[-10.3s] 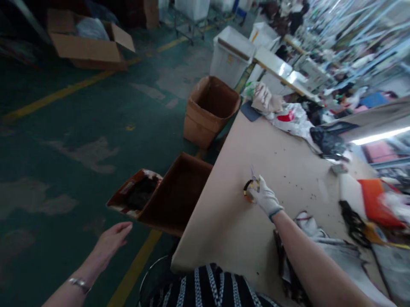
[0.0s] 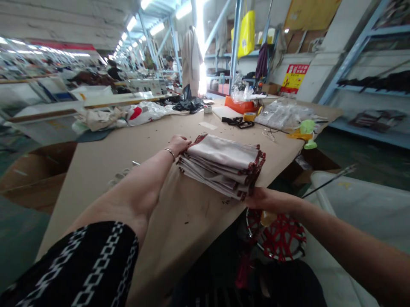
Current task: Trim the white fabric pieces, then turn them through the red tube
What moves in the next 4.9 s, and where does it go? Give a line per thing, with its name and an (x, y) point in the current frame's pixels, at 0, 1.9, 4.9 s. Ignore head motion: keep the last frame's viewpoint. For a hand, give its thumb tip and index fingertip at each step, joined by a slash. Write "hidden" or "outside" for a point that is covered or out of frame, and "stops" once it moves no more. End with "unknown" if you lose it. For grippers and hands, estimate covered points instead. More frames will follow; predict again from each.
stack of white red-edged fabric pieces: (221, 164) (218, 163) (231, 165)

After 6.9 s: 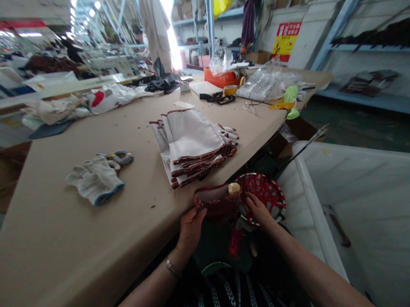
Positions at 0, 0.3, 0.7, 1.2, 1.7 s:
red patterned fabric piece with white lining: (218, 203) (229, 183) (235, 197) (244, 224) (244, 224)
left hand: (211, 208)/(212, 204) (216, 201)/(219, 203) (180, 160)/(185, 156) (185, 162)/(190, 155) (183, 161)/(186, 162)
right hand: (243, 198)/(242, 195) (241, 187)/(236, 184) unknown

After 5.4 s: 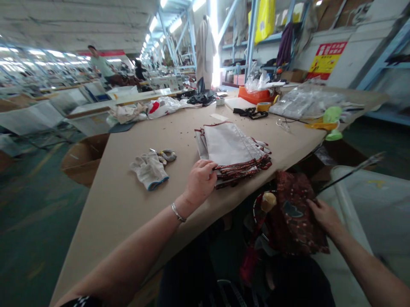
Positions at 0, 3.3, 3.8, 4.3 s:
red patterned fabric piece with white lining: hidden (255, 217) (271, 222) (291, 229)
left hand: (213, 171)/(219, 165) (236, 211)/(237, 214) (233, 169)/(235, 165) (223, 167)/(226, 170)

